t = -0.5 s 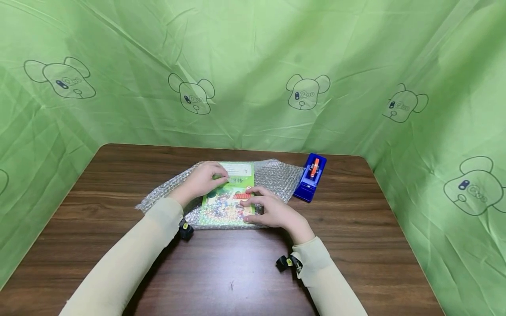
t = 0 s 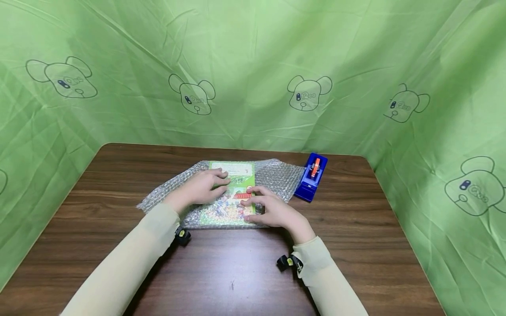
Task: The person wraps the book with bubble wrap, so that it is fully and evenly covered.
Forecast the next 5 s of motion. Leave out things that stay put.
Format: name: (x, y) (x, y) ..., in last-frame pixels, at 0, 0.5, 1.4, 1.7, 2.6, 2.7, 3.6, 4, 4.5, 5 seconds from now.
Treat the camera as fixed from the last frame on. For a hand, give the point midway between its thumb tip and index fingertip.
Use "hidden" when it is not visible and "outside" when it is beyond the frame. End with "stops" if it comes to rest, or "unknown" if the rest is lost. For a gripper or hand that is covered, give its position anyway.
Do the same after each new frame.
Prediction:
right hand: (242, 213) (243, 214) (242, 212) (242, 210) (243, 208) (243, 208) (244, 208) (244, 210) (261, 203) (287, 202)

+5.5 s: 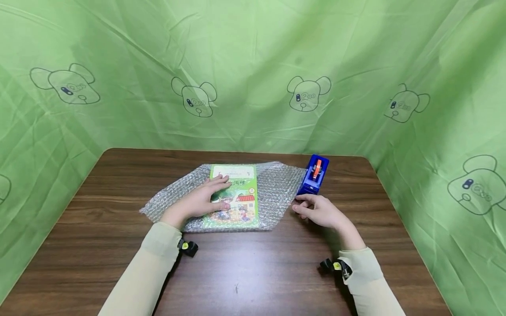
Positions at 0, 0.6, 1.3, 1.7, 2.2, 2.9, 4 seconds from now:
right hand: (294, 204) (286, 197) (285, 201) (284, 201) (284, 198) (282, 196) (262, 186)

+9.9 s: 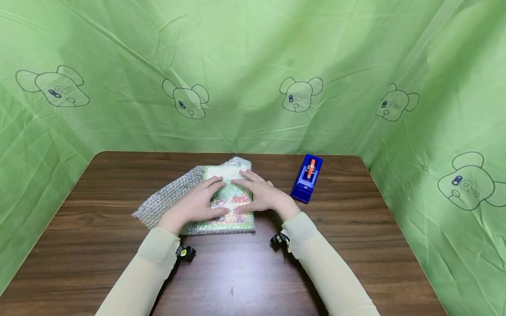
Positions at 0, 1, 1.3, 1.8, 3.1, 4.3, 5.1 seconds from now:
clear bubble wrap sheet: (217, 197) (217, 197) (216, 198) (216, 198) (215, 199) (210, 199) (207, 201)
left hand: (225, 197) (222, 195) (222, 194) (222, 195) (220, 194) (190, 187) (157, 182)

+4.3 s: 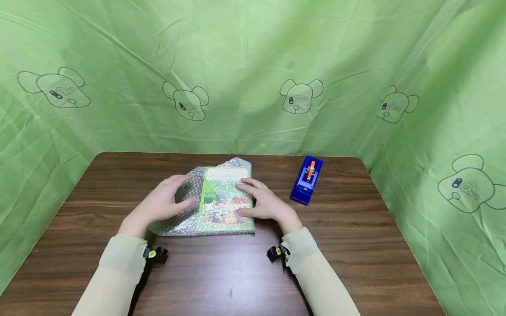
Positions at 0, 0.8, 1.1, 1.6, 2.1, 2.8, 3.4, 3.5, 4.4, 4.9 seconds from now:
clear bubble wrap sheet: (210, 200) (207, 202) (206, 202) (205, 202) (206, 201) (206, 202) (211, 200) (212, 200) (223, 199) (227, 200)
left hand: (190, 188) (157, 183) (154, 187) (157, 194) (151, 197) (158, 197) (174, 176) (176, 175) (209, 176) (227, 188)

